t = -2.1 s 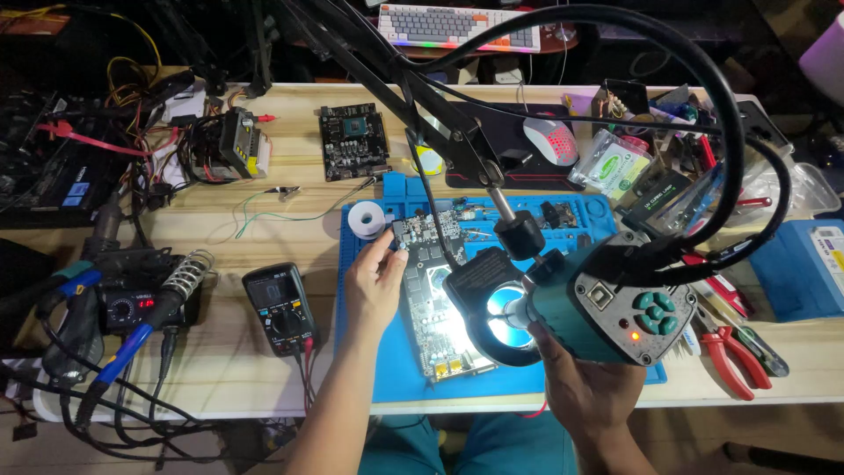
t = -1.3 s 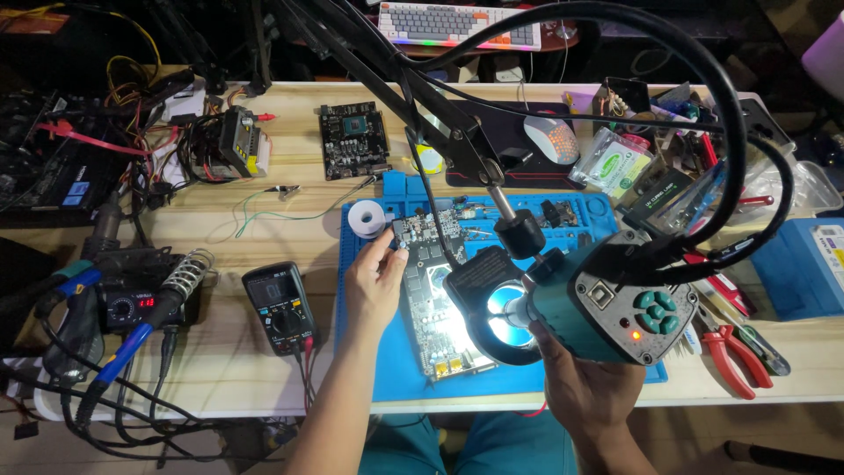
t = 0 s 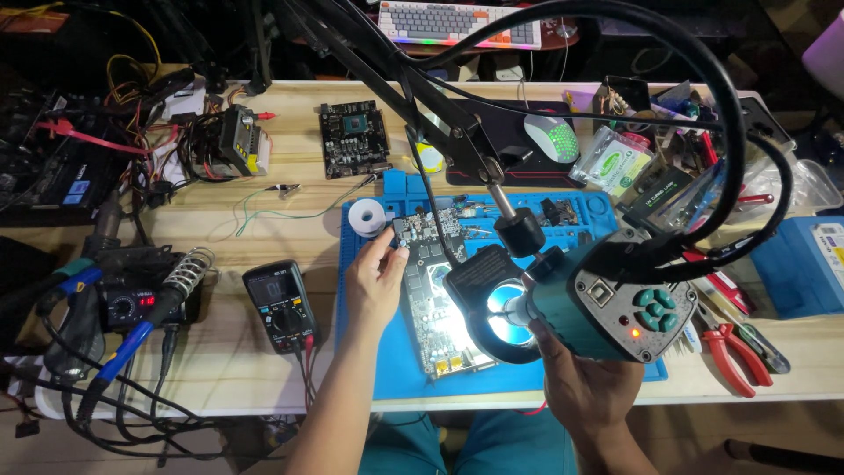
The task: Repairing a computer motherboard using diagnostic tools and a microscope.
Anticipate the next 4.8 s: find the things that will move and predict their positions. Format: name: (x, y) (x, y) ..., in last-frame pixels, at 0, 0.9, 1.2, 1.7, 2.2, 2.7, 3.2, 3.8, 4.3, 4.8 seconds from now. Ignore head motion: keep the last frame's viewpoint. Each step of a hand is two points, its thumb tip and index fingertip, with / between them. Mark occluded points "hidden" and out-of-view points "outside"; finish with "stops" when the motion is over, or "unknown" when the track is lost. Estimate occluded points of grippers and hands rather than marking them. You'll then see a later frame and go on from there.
right hand: (535, 331)/(566, 289) (538, 328)/(554, 303) (538, 331)/(556, 305) (537, 328)/(557, 297) (536, 328)/(563, 294) (538, 325)/(553, 302) (535, 327)/(559, 293) (535, 324)/(554, 294) (579, 340)/(610, 317) (581, 334)/(589, 325)

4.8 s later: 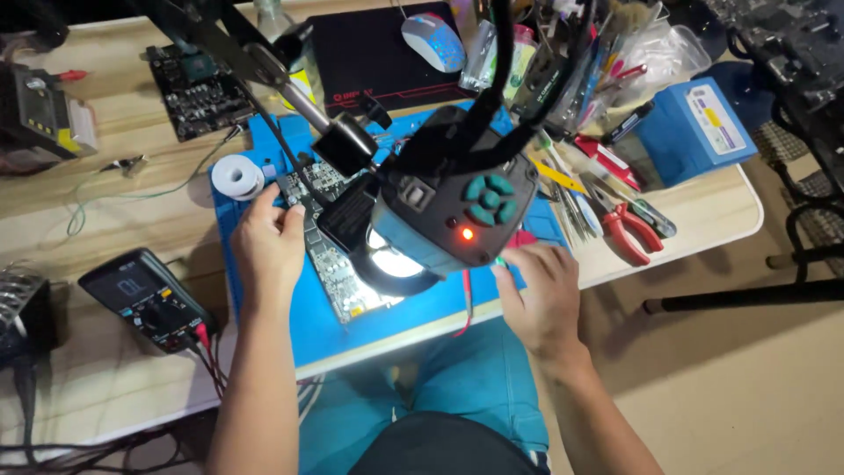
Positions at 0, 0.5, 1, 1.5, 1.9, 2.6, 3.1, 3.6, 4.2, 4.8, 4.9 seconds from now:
graphics card circuit board: (336, 244) (334, 252) (333, 260) (335, 262) (330, 255) stops
left hand: (304, 212)/(281, 189) (297, 207)/(272, 184) (273, 204)/(248, 182) (267, 212)/(265, 198) (291, 227)/(295, 207) (272, 235)/(274, 223) (332, 298)/(322, 280) (346, 305)/(327, 305) (324, 298)/(311, 304) (336, 303)/(325, 307) (335, 305)/(324, 307)
right hand: (493, 265)/(499, 254) (433, 282)/(438, 269) (439, 290)/(443, 280) (435, 287)/(436, 282) (434, 284)/(436, 276) (425, 283)/(426, 273) (430, 281)/(434, 271) (431, 283)/(434, 274) (430, 281)/(433, 271) (426, 259)/(430, 258) (419, 241)/(420, 237)

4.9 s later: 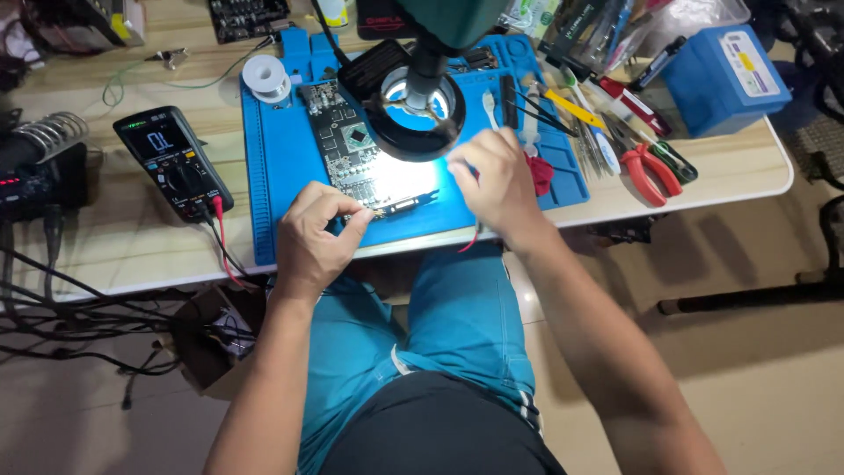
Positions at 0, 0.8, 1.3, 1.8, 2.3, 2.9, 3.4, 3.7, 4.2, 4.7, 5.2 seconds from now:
left hand: (369, 211)/(359, 212) (371, 217)/(366, 220) (369, 216)/(365, 219) (356, 215)/(347, 219) (342, 221)/(335, 223) (342, 222)/(337, 223) (338, 217)/(335, 218) (339, 216)/(331, 217) (337, 219)/(331, 223) stops
right hand: (451, 166)/(453, 164) (417, 147)/(419, 143) (420, 142)/(420, 134) (426, 144)/(421, 132) (425, 154)/(418, 139) (418, 152)/(407, 135) (419, 162)/(407, 144) (419, 171)/(408, 145) (417, 168)/(410, 149) (417, 168)/(413, 158) (412, 167)/(413, 167)

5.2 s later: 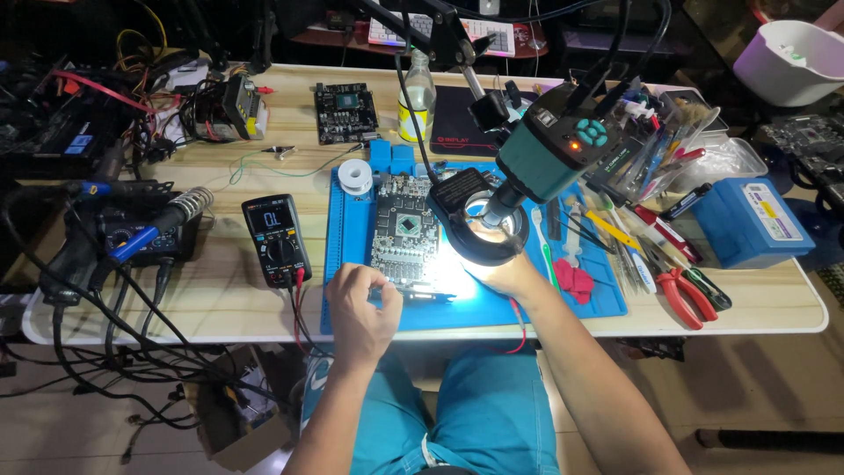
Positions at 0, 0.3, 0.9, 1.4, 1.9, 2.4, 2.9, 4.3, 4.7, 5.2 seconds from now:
right hand: (453, 246)/(455, 246) (454, 245)/(454, 246) (465, 245)/(469, 233) (468, 241)/(480, 221) (545, 220)/(544, 219) (516, 219)/(528, 202) (493, 219)/(518, 180) (496, 218)/(522, 171) stops

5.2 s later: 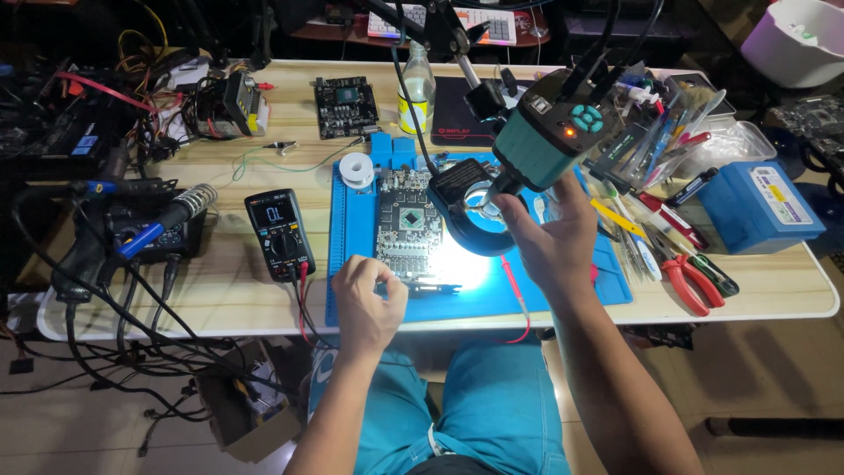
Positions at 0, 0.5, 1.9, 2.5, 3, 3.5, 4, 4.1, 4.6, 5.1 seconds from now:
right hand: (497, 204)/(520, 157) (504, 201)/(536, 155) (514, 239)/(507, 239) (486, 251)/(486, 239) (466, 260)/(463, 254) stops

